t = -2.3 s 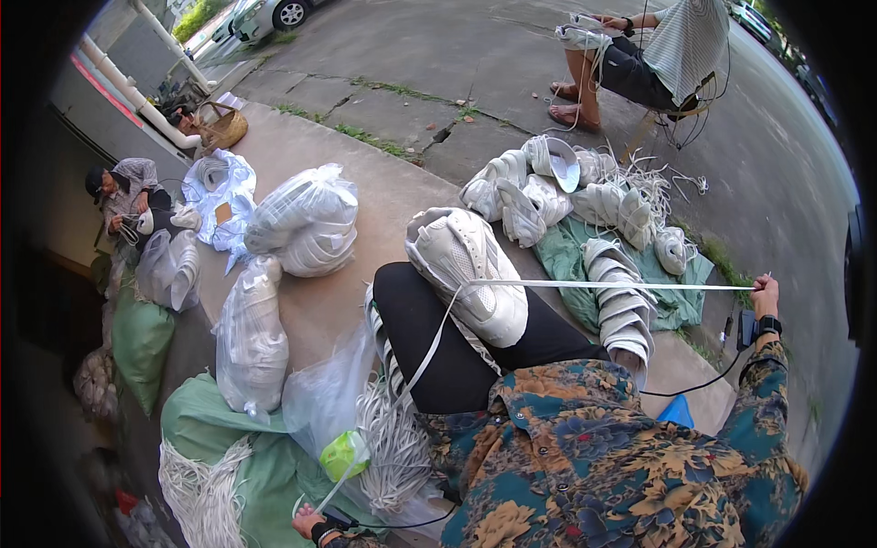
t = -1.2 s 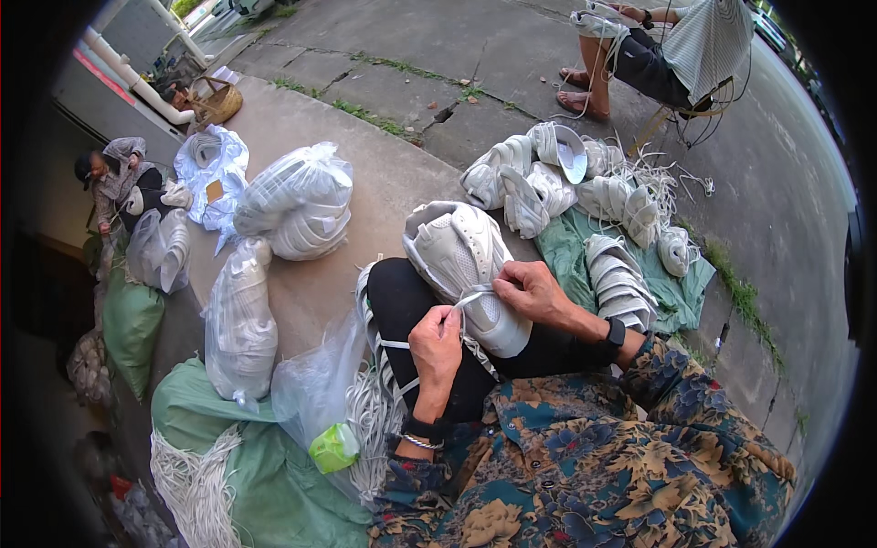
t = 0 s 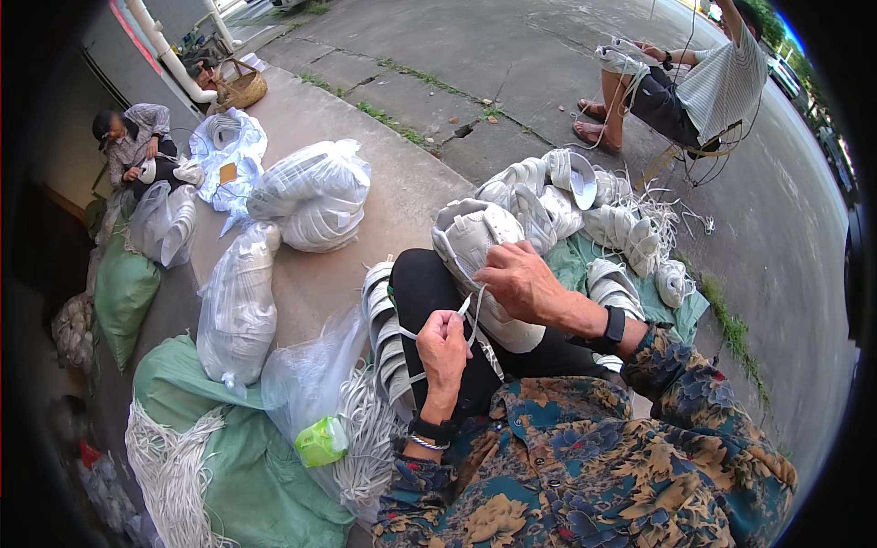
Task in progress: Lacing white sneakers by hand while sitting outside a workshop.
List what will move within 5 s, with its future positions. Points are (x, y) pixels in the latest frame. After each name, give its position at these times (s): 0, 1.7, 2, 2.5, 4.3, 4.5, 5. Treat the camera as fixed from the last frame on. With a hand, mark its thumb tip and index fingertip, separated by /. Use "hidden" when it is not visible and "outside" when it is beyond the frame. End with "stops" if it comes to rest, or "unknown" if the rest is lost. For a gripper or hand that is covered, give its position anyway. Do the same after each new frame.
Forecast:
white sneaker: (488, 274) (486, 276) (468, 278) (434, 263) (458, 273) (462, 271) (466, 275)
left hand: (455, 313)/(462, 319) (477, 301)/(475, 306) (467, 302)/(465, 308) (472, 287)/(456, 286) (464, 297)/(467, 305) (474, 292)/(476, 308) (467, 299)/(460, 282)
right hand: (494, 285)/(486, 282) (489, 282)/(483, 280) (475, 294)/(472, 283) (457, 296)/(452, 278) (482, 301)/(473, 297) (485, 296)/(477, 295) (484, 289)/(476, 282)

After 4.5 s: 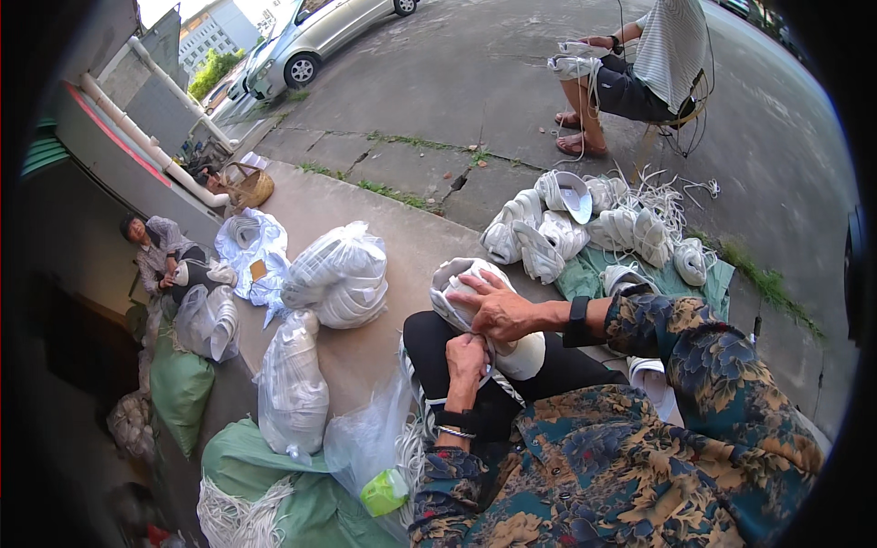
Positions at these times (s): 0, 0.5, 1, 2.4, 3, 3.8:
white shoelace: (486, 351) (482, 352) (484, 355) (497, 319) (485, 339) (486, 339)
left hand: (480, 335)/(485, 348) (474, 343)/(464, 330) (479, 353)/(470, 341) (486, 318)/(487, 323) (531, 345)/(526, 352) (481, 325)/(495, 313)
right hand: (489, 336)/(482, 337) (485, 331)/(477, 326) (484, 339)/(480, 337) (500, 304)/(496, 298) (514, 322)/(506, 315) (510, 320)/(502, 319)

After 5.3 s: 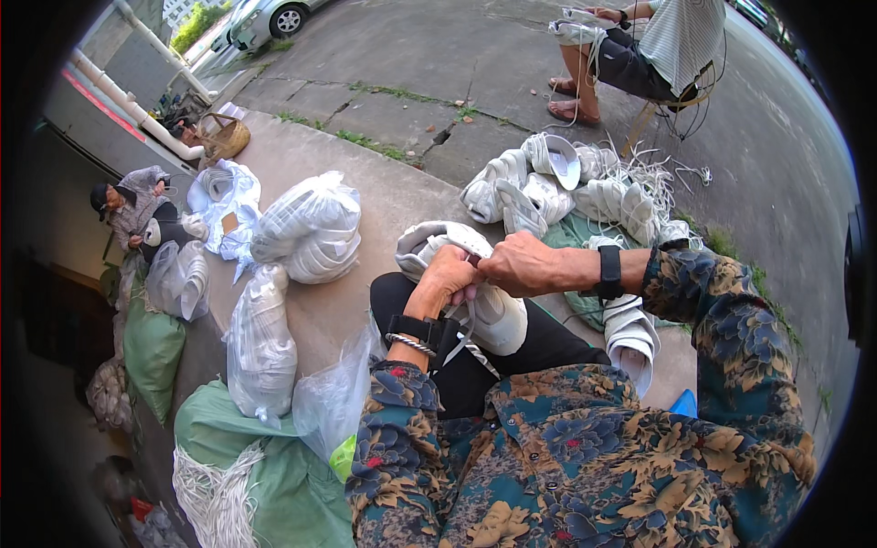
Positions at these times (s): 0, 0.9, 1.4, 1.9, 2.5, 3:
white sneaker: (463, 285) (463, 277) (463, 277) (463, 277) (462, 272) (485, 274)
white shoelace: (467, 307) (445, 313) (439, 305) (459, 297) (445, 264) (423, 201)
left hand: (484, 275)/(483, 274) (405, 302)/(406, 307) (393, 279)/(434, 271) (428, 294)/(438, 285) (543, 339)/(541, 321) (461, 242)/(488, 239)
right hand: (499, 277)/(495, 275) (440, 298)/(427, 290) (448, 300)/(442, 293) (446, 272)/(442, 269) outside (350, 0)/(331, 20)

